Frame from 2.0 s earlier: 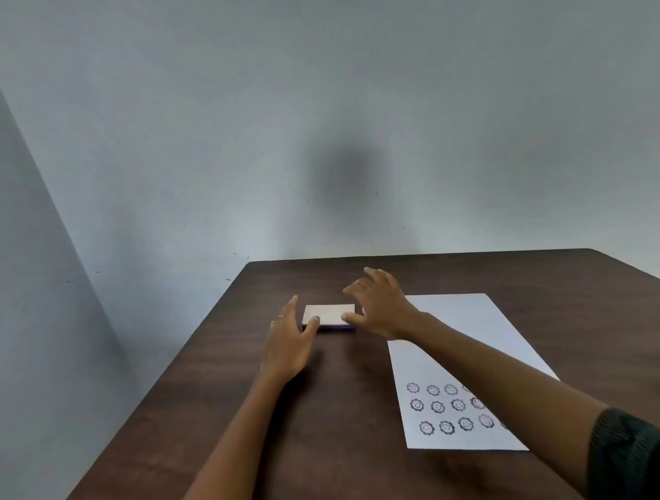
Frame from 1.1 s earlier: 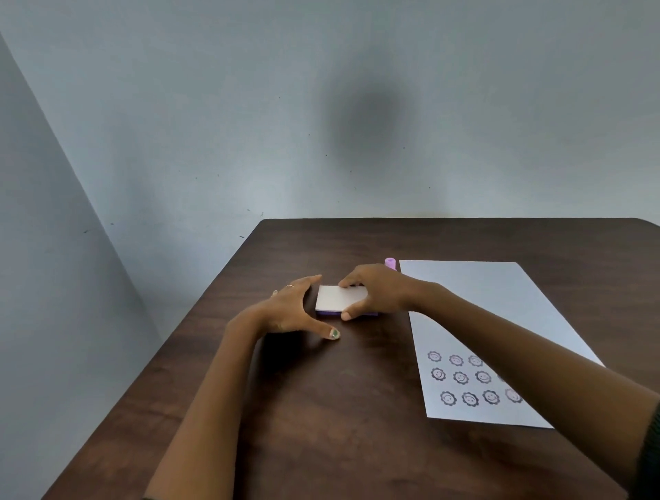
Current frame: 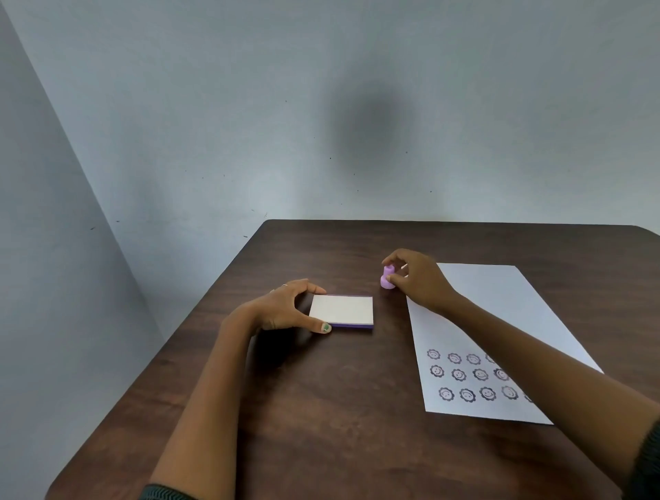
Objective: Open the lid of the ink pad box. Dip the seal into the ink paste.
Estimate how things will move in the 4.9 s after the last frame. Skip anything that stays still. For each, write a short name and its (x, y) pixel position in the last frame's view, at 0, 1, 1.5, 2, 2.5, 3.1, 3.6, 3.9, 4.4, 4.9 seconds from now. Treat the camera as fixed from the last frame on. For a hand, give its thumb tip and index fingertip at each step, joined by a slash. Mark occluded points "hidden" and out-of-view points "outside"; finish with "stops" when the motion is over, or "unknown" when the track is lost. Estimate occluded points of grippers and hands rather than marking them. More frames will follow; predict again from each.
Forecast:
purple ink pad box: (342, 326) (343, 326) (343, 312) (344, 313) (344, 313) (335, 315) stops
white ink pad lid: (341, 309) (342, 311) (342, 280) (348, 282) (342, 283) (354, 283) stops
small pink seal stamp: (388, 277) (388, 305) (388, 305) (388, 305) (388, 305) (389, 304) (395, 284) (401, 278) (407, 265) (421, 266)
seal cap with yellow smiley: (388, 287) (390, 305) (391, 315) (391, 315) (391, 315) (390, 315) (385, 286) (386, 278) (388, 270) (395, 317)
left hand: (329, 326)/(328, 292) (330, 330)/(328, 293) (330, 325)/(324, 293) (329, 325)/(324, 285) (330, 324)/(316, 275) (340, 327)/(325, 269) (393, 293)/(388, 270) (392, 279)/(387, 264) (397, 272)/(389, 262) (401, 313)/(393, 297)
right hand: (386, 271)/(386, 264) (355, 323)/(350, 293) (355, 267)/(370, 286) (356, 262)/(350, 268) (352, 267)/(348, 271) (376, 300)/(374, 292) (398, 287)/(391, 274) (404, 281)/(396, 267) (408, 270)/(404, 253) (420, 265)/(419, 254)

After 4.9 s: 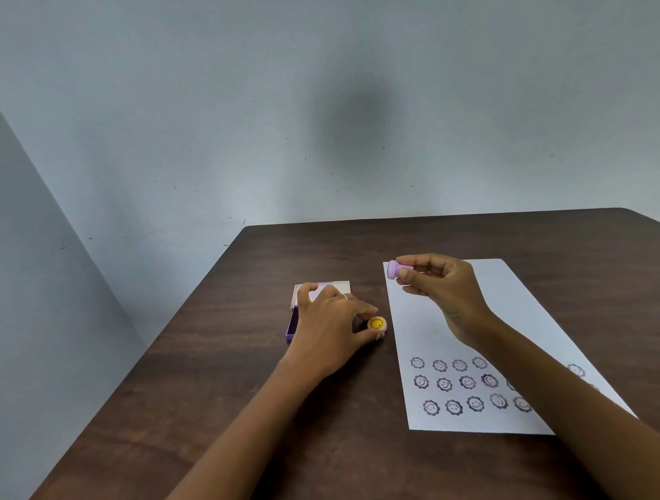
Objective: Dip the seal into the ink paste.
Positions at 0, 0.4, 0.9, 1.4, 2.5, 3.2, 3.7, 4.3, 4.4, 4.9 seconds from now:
small pink seal stamp: (398, 270) (396, 271) (374, 284) (296, 302) (289, 311) stops
left hand: (383, 320)/(375, 302) (340, 318)/(332, 284) (305, 349)/(307, 301) (302, 343)/(303, 300) stops
right hand: (399, 267)/(398, 255) (398, 267)/(397, 257) (374, 282)/(374, 266) (297, 302)/(305, 288) (299, 311)/(297, 302) (315, 315)/(303, 302) (315, 319)/(302, 300) stops

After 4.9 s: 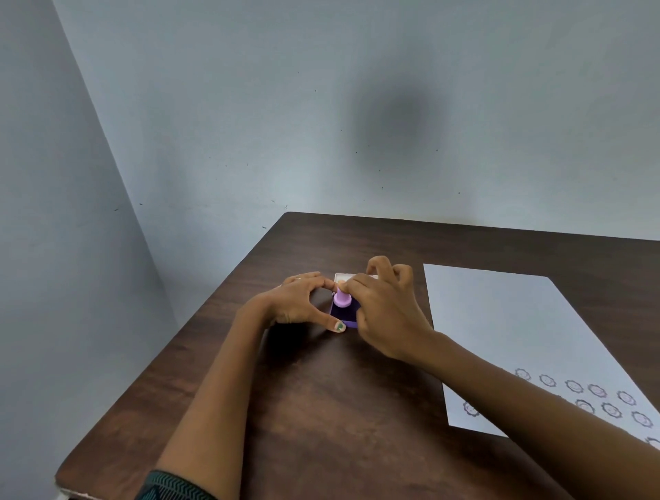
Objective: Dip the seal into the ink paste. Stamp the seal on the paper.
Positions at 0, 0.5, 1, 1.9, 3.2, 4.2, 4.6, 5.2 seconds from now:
small pink seal stamp: (342, 297) (342, 296) (346, 279) (555, 271) (551, 296) (614, 405) (607, 406) (603, 410)
left hand: (342, 328)/(343, 287) (342, 328)/(343, 287) (342, 328)/(344, 288) (424, 305)/(402, 269) (490, 420)/(468, 338) (512, 420)/(489, 338) stops
right hand: (357, 305)/(344, 285) (337, 286)/(341, 282) (343, 276)/(346, 269) (572, 271)/(559, 263) (567, 293)/(558, 284) (612, 410)/(610, 379) (608, 412)/(604, 380) (608, 419)/(598, 396)

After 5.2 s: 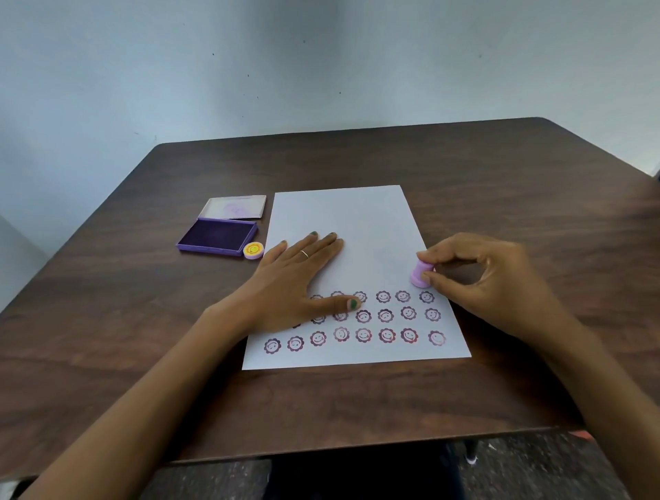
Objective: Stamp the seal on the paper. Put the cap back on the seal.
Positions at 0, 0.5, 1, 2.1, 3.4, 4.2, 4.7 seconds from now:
small pink seal stamp: (422, 273) (421, 275) (423, 275) (423, 276) (342, 194) (344, 200) (317, 199)
seal cap with yellow smiley: (254, 250) (254, 250) (254, 250) (254, 250) hidden (265, 217) (278, 203)
left hand: (349, 300)/(344, 235) (350, 302)/(345, 235) (349, 302)/(344, 236) (350, 302)/(343, 237) (260, 239)/(257, 222) (278, 224)/(276, 211) (283, 205)/(290, 196)
right hand: (425, 279)/(419, 262) (427, 281)/(419, 267) (452, 276)/(427, 267) (417, 274)/(421, 262) (348, 180)/(349, 178) (350, 186)/(354, 181) (333, 198)/(329, 182)

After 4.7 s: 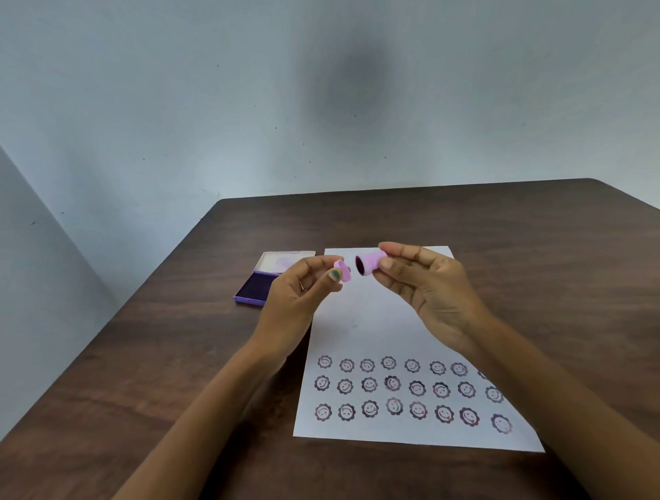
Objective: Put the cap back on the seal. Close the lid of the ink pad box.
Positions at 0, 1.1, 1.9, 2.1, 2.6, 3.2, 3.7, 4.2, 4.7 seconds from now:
purple ink pad box: (260, 289) (260, 289) (260, 289) (260, 289) (260, 289) (248, 293) (249, 293) (246, 294) (242, 292)
small pink seal stamp: (370, 262) (358, 275) (367, 276) (360, 288) (365, 293) (346, 279) (326, 278) stops
seal cap with yellow smiley: (342, 271) (345, 279) (357, 280) (351, 292) (360, 298) (345, 286) (328, 287) stops
left hand: (340, 268)/(345, 259) (343, 285)/(341, 265) (288, 275)/(274, 247) (279, 296)/(266, 258) (268, 305)/(258, 262) (269, 304)/(260, 264) (267, 303)/(259, 262) (267, 304)/(258, 269) (269, 303)/(255, 257)
right hand: (387, 263)/(381, 245) (367, 277)/(368, 257) (374, 272)/(376, 257) (367, 284)/(367, 269) (376, 290)/(373, 278) (348, 270)/(349, 260) (318, 273)/(320, 262) (299, 245)/(302, 246) (308, 252)/(298, 251)

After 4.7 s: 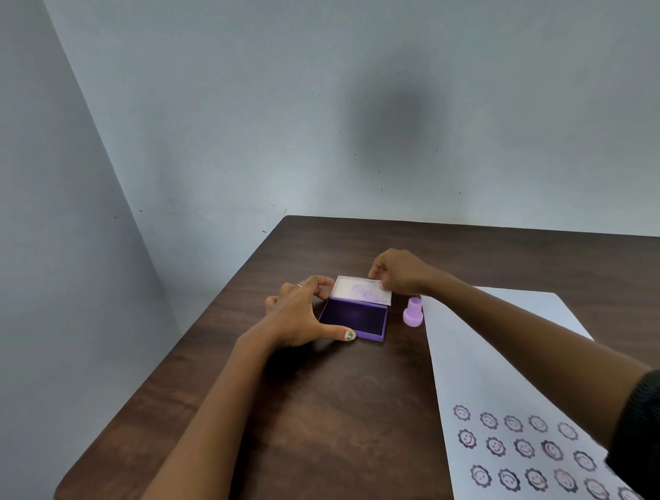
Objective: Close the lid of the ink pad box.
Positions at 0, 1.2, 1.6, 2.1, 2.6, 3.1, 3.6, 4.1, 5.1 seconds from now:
purple ink pad box: (354, 319) (352, 319) (352, 330) (352, 336) (363, 337) (374, 297) (371, 287) (390, 305) hidden
white ink pad lid: (362, 291) (348, 292) (345, 309) (351, 315) (356, 314) (358, 312) (363, 313) (369, 322) (354, 300)
left hand: (354, 329)/(334, 279) (353, 329)/(332, 294) (350, 331)/(337, 285) (342, 328)/(335, 293) (360, 329)/(356, 290) (367, 322)/(364, 282) (369, 325)/(356, 289) (372, 336)/(362, 303) (355, 300)/(353, 271)
right hand: (385, 280)/(372, 278) (367, 287)/(352, 285) (362, 324)/(345, 308) (358, 327)/(353, 308) (367, 332)/(363, 329) (380, 344)/(371, 346) (393, 391)/(382, 357) (410, 355)/(405, 338) (374, 292)/(371, 283)

